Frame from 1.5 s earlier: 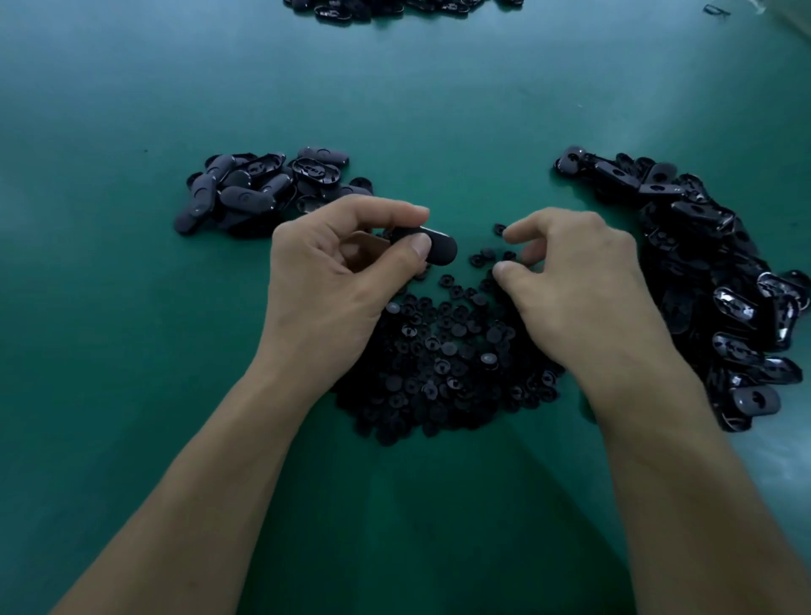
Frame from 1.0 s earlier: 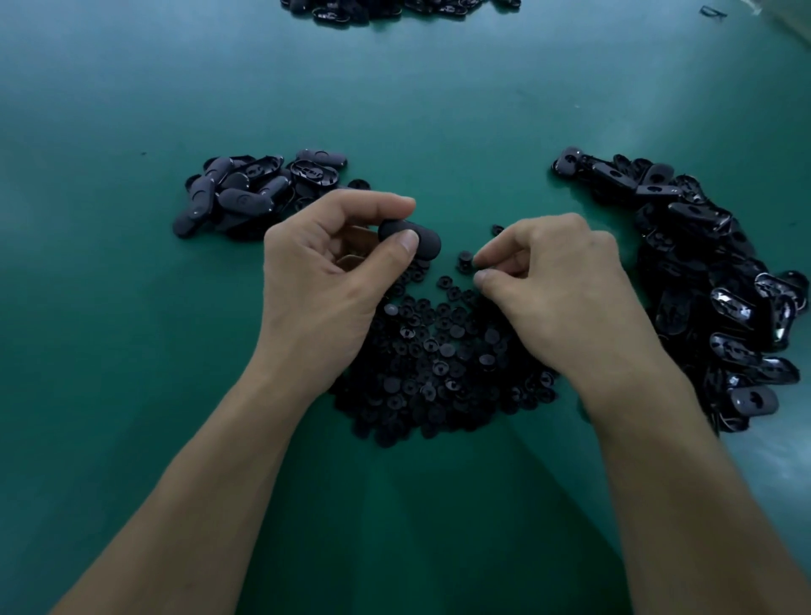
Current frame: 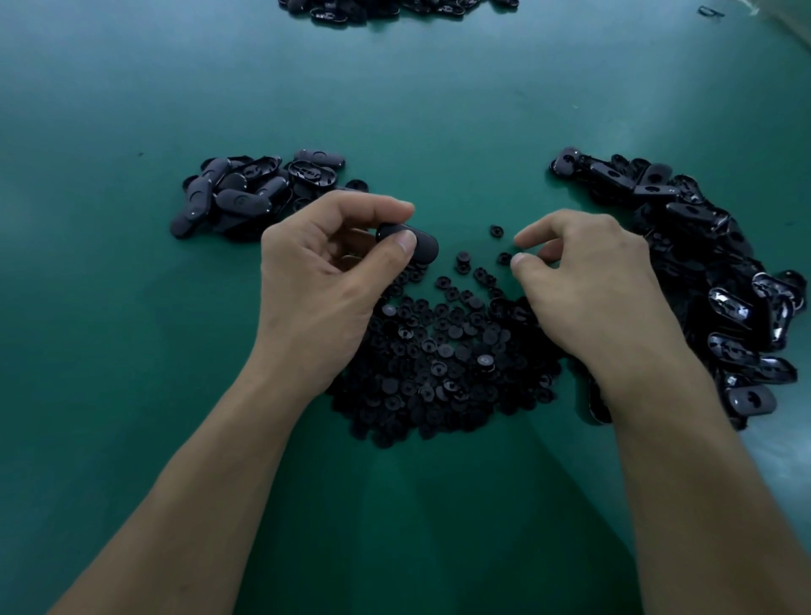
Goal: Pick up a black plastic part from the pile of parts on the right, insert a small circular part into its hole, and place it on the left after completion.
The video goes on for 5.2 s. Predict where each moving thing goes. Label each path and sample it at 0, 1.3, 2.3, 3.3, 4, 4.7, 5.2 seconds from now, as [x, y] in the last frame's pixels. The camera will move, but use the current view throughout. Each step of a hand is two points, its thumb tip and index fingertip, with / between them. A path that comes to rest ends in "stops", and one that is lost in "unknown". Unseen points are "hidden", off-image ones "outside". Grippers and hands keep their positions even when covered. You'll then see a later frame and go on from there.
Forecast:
black oval plastic shell: [407, 242] [342, 196] hidden hidden hidden hidden hidden
black oval plastic shell: [514, 311] [514, 311] [438, 266] [406, 217] [398, 224] [408, 218] [407, 228]
small black round button: hidden hidden hidden [472, 257] [410, 229] [411, 246] [445, 207]
left hand: [411, 236]/[413, 210] [346, 203]/[296, 151] [411, 209]/[417, 214] [399, 223]/[403, 194] [411, 234]/[407, 211] [403, 231]/[402, 205] [405, 231]/[402, 208]
right hand: [518, 244]/[510, 234] [557, 297]/[550, 250] [430, 280]/[458, 270] [462, 257]/[470, 256] [400, 237]/[409, 227] [405, 251]/[405, 241] [440, 206]/[430, 193]

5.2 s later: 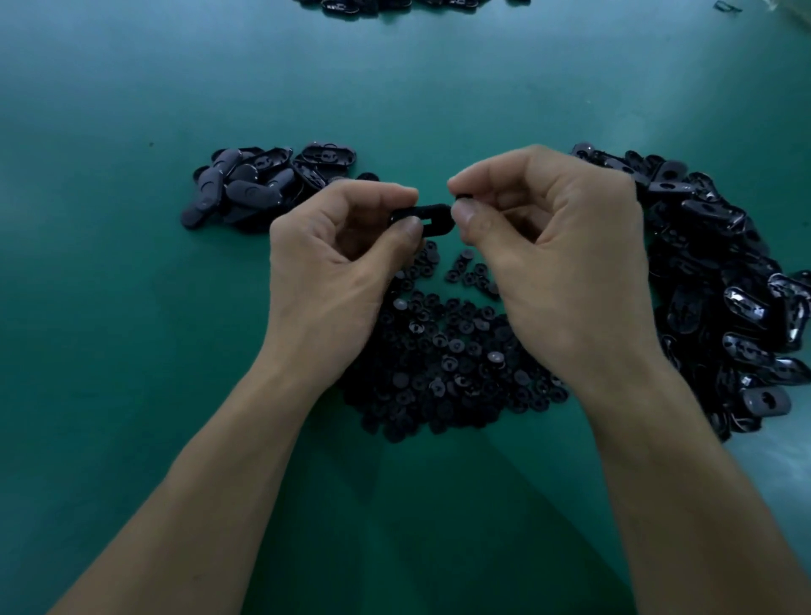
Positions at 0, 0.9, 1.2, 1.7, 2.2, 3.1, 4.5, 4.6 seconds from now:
black oval plastic shell: [422, 219] [424, 224] [423, 224] [400, 213] [425, 224] [429, 228] [325, 189] [325, 189]
small black round button: [463, 198] [439, 224] [435, 225] hidden hidden hidden hidden hidden
left hand: [419, 222]/[417, 199] [433, 237]/[431, 212] [431, 239]/[431, 212] [416, 224]/[408, 190] [427, 232]/[416, 203] [435, 238]/[417, 207] [358, 199]/[284, 136] [373, 201]/[332, 140]
right hand: [457, 196]/[448, 183] [442, 226]/[435, 221] [443, 229]/[430, 221] [432, 223]/[409, 201] [437, 238]/[427, 210] [443, 235]/[436, 229] [474, 267]/[455, 249] [500, 257]/[488, 225]

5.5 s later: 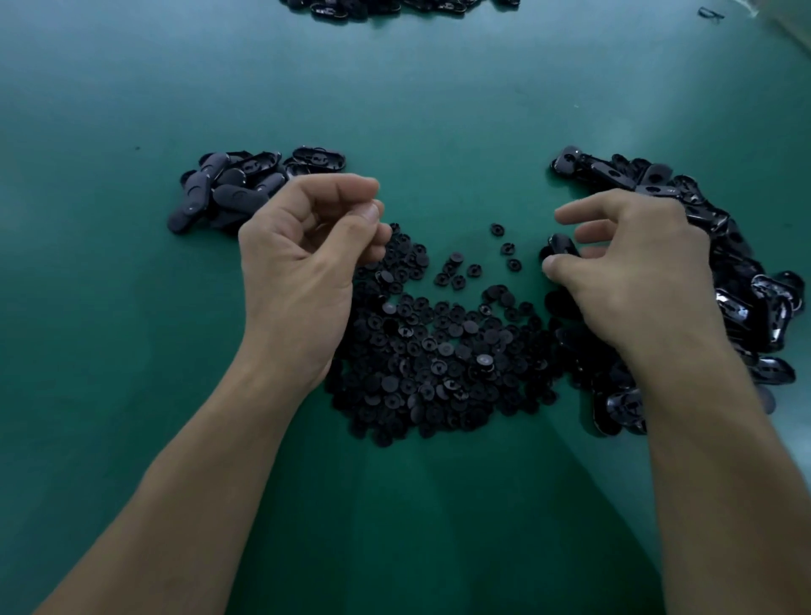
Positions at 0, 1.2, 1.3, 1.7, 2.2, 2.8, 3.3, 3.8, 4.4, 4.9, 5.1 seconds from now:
black oval plastic shell: hidden [395, 211] [395, 212] [394, 217] [399, 226] [397, 228] [400, 225] [406, 228] [414, 231] [420, 244] [418, 237]
small black round button: hidden hidden [426, 297] [448, 234] hidden hidden hidden hidden [433, 232] [435, 241] [431, 234]
left hand: [374, 208]/[377, 194] [398, 214]/[387, 197] [399, 216]/[388, 197] [400, 217]/[394, 200] [405, 219]/[400, 203] [412, 233]/[402, 204] [419, 235]/[400, 210] [418, 239]/[406, 210] [420, 248]/[419, 218] [428, 257]/[434, 227] [428, 249]/[426, 222]
right hand: [546, 255]/[552, 209] [420, 299]/[420, 302] [422, 292]/[422, 296] [454, 225]/[445, 219] [449, 213]/[437, 205] [452, 223]/[442, 212] [427, 221]/[421, 214] [431, 231]/[422, 221] [430, 233]/[442, 234] [442, 244]/[441, 244] [441, 232]/[441, 232]

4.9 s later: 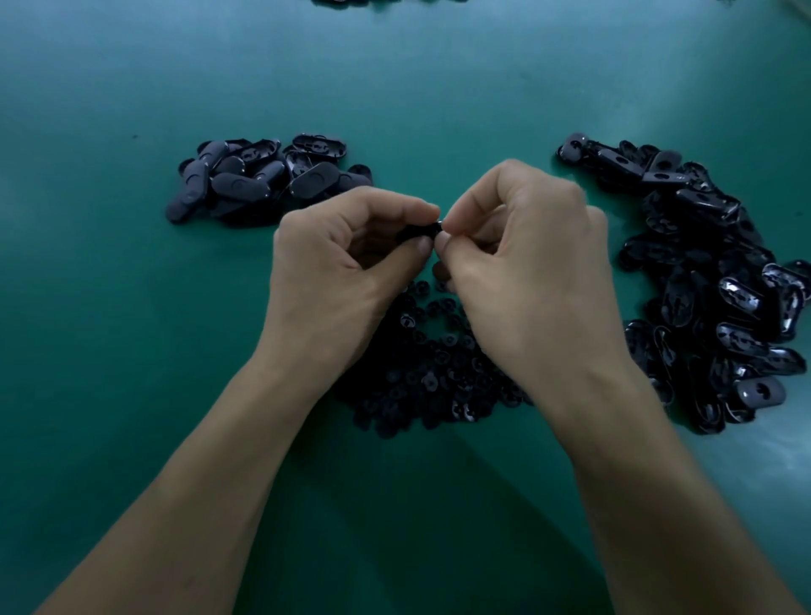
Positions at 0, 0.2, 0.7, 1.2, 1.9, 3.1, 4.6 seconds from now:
black oval plastic shell: [422, 231] [419, 224] [417, 224] [417, 223] [413, 204] [419, 212] [423, 216]
small black round button: [437, 228] [433, 220] [429, 220] [432, 217] [462, 196] [455, 211] hidden
left hand: [430, 244]/[435, 213] [429, 236]/[428, 208] [432, 239]/[425, 206] [430, 240]/[425, 205] [413, 218]/[402, 187] [416, 227]/[412, 178] [406, 216]/[413, 196]
right hand: [444, 231]/[443, 231] [443, 219]/[443, 218] [444, 219]/[433, 219] [429, 218]/[434, 214] [461, 196]/[440, 187] [460, 206]/[477, 195] [429, 223]/[457, 213]

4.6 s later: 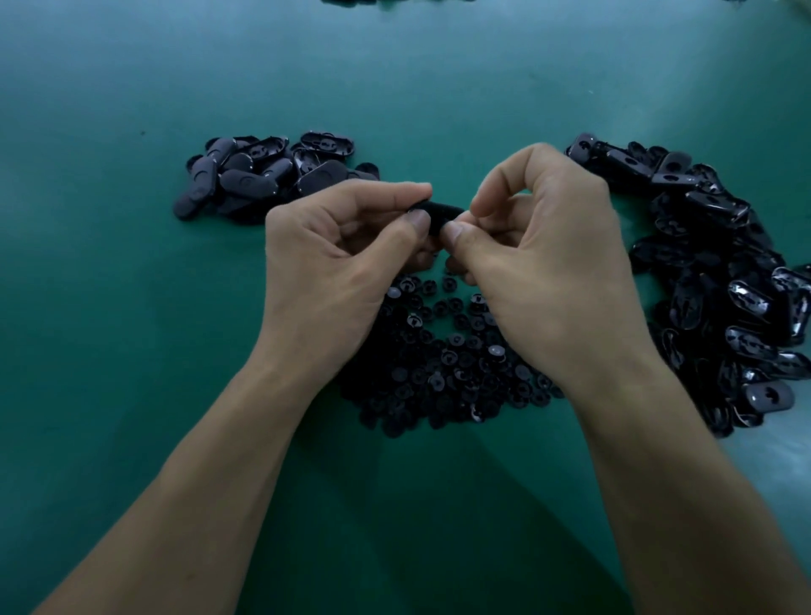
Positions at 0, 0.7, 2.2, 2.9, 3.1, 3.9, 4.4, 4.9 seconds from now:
black oval plastic shell: [437, 216] [433, 219] [436, 217] [411, 200] [411, 202] [424, 216] [415, 223] [435, 219]
left hand: [419, 215]/[427, 196] [443, 239]/[433, 199] [434, 230]/[432, 192] [417, 209]/[401, 193] [415, 208]/[404, 194] [434, 234]/[427, 203] [431, 231]/[421, 207] [437, 234]/[424, 204]
right hand: [443, 223]/[473, 213] [462, 223]/[453, 227] [442, 231]/[437, 223] [437, 212]/[426, 194] [433, 214]/[423, 198] [442, 213]/[434, 205] [443, 221]/[418, 203] [446, 231]/[436, 207]

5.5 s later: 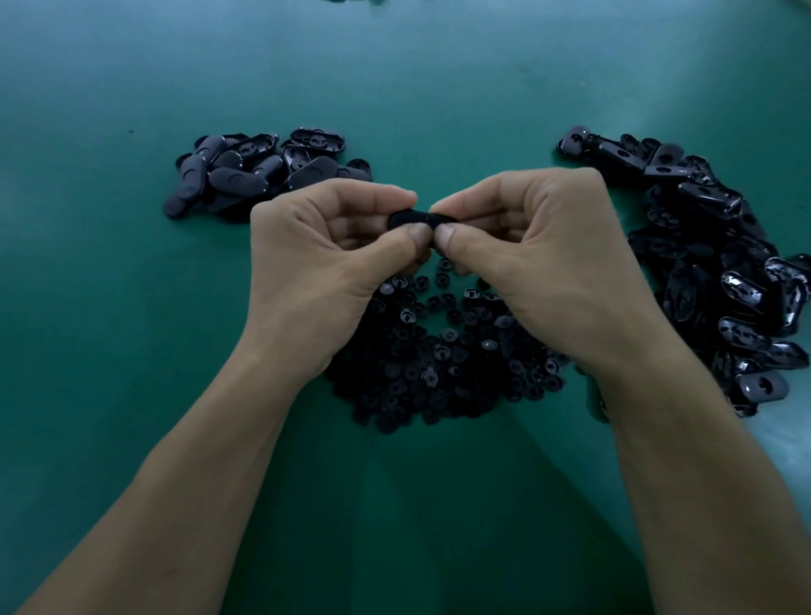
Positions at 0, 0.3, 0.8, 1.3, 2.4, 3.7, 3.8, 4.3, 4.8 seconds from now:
black oval plastic shell: [422, 221] [377, 189] [214, 171] stops
black oval plastic shell: hidden hidden hidden hidden [498, 222] [393, 172] [393, 173] [395, 183] [411, 198]
small black round button: hidden hidden hidden hidden hidden [449, 260] [446, 267] [459, 213] [446, 224]
left hand: [428, 232]/[417, 204] [380, 197]/[367, 176] [329, 190]/[245, 147] [369, 189]/[373, 176] [432, 198]/[426, 167] [384, 183]/[366, 130] [387, 184]/[371, 158] [383, 190]/[389, 156] [399, 203]/[408, 171]
right hand: [435, 230]/[428, 217] [499, 200]/[468, 169] [581, 215]/[537, 184] [542, 251]/[557, 233] [506, 208]/[478, 192] [436, 265]/[441, 256] [438, 269]/[445, 264] [456, 214]/[462, 219] [431, 231]/[429, 220]

